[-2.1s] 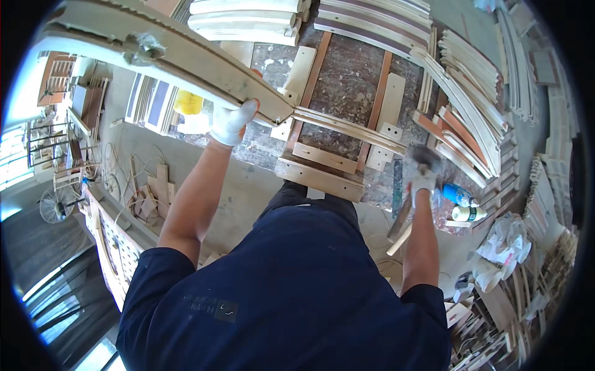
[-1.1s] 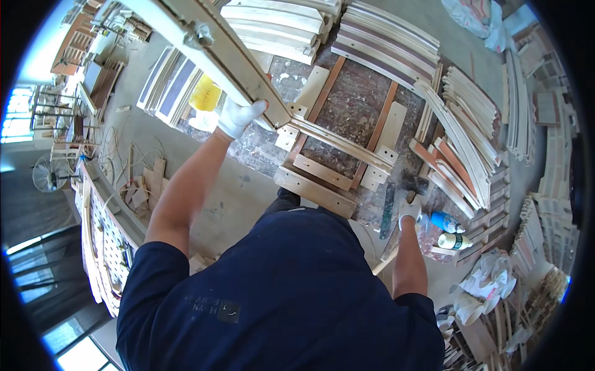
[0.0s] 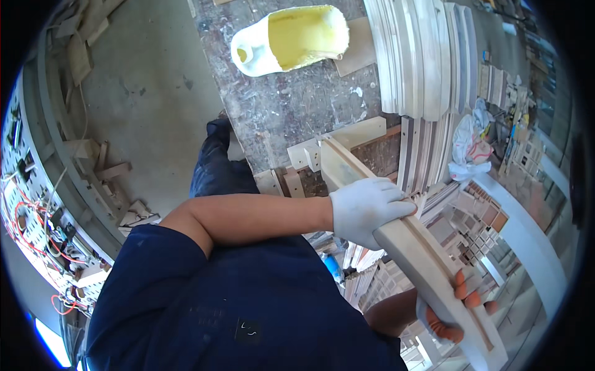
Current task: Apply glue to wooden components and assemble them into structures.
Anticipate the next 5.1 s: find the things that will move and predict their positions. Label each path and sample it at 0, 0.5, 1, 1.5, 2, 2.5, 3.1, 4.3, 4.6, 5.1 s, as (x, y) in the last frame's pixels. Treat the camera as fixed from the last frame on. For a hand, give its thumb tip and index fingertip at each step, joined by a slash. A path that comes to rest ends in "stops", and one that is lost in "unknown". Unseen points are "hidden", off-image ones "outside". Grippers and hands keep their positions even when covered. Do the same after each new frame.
long grooved wooden post: (414, 250) (418, 262) (460, 269) (454, 287) (465, 273) (457, 297) stops
short grooved wooden rail: (329, 185) (329, 185) (329, 185) (326, 176) (327, 170) hidden hidden (334, 191) stops
narrow dark wooden panel: outside outside outside outside outside outside outside (315, 239) (323, 214) (329, 208)
left hand: (386, 236)/(409, 205) (385, 231)/(410, 203) (362, 217)/(394, 174) (360, 204)/(383, 166) (359, 219)/(384, 161) (255, 27)/(268, 3) outside (259, 160)/(290, 112) (296, 177)/(321, 141) (311, 177)/(323, 157)
right hand: (451, 349)/(496, 303) (446, 345)/(499, 298) (338, 193)/(352, 183) (323, 185)/(329, 181) (323, 180)/(330, 177) (327, 189)/(337, 186) (288, 205)/(296, 198) (305, 241)/(313, 236) (315, 215)/(322, 208) (319, 207)/(325, 201)

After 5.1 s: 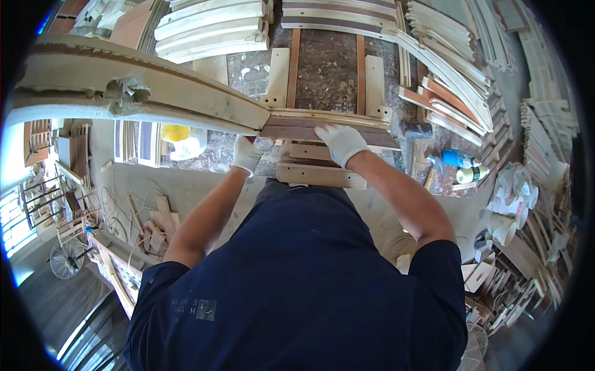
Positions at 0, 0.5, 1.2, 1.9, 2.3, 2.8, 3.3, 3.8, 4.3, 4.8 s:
left hand: (272, 141)/(264, 123) (270, 136)/(267, 142) (272, 138)/(268, 137) (204, 225)/(202, 224) (161, 216)/(161, 213) (142, 241)/(146, 242) (95, 212)/(98, 213) (88, 212)/(92, 215) (81, 213)/(83, 213) (77, 209)/(80, 213)
right hand: (329, 140)/(324, 133) (317, 133)/(318, 129) (312, 134)/(315, 128) (211, 201)/(205, 197) (150, 201)/(150, 199) (92, 187)/(93, 185) (106, 146)/(106, 146) (88, 150)/(89, 149) (67, 182)/(68, 180) (71, 181)/(74, 178)

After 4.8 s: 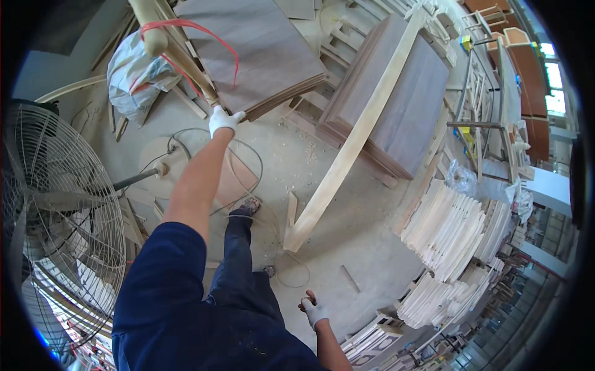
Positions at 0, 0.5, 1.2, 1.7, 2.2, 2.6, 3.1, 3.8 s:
large brown wooden panel: (253, 51) (253, 46) (339, 250) outside outside outside outside outside
left hand: (240, 114)/(225, 113) (240, 106)/(239, 117) (286, 244)/(289, 248) outside outside outside outside outside
right hand: (303, 301)/(306, 293) (303, 271)/(304, 264) (336, 298)/(337, 291) outside outside outside outside outside

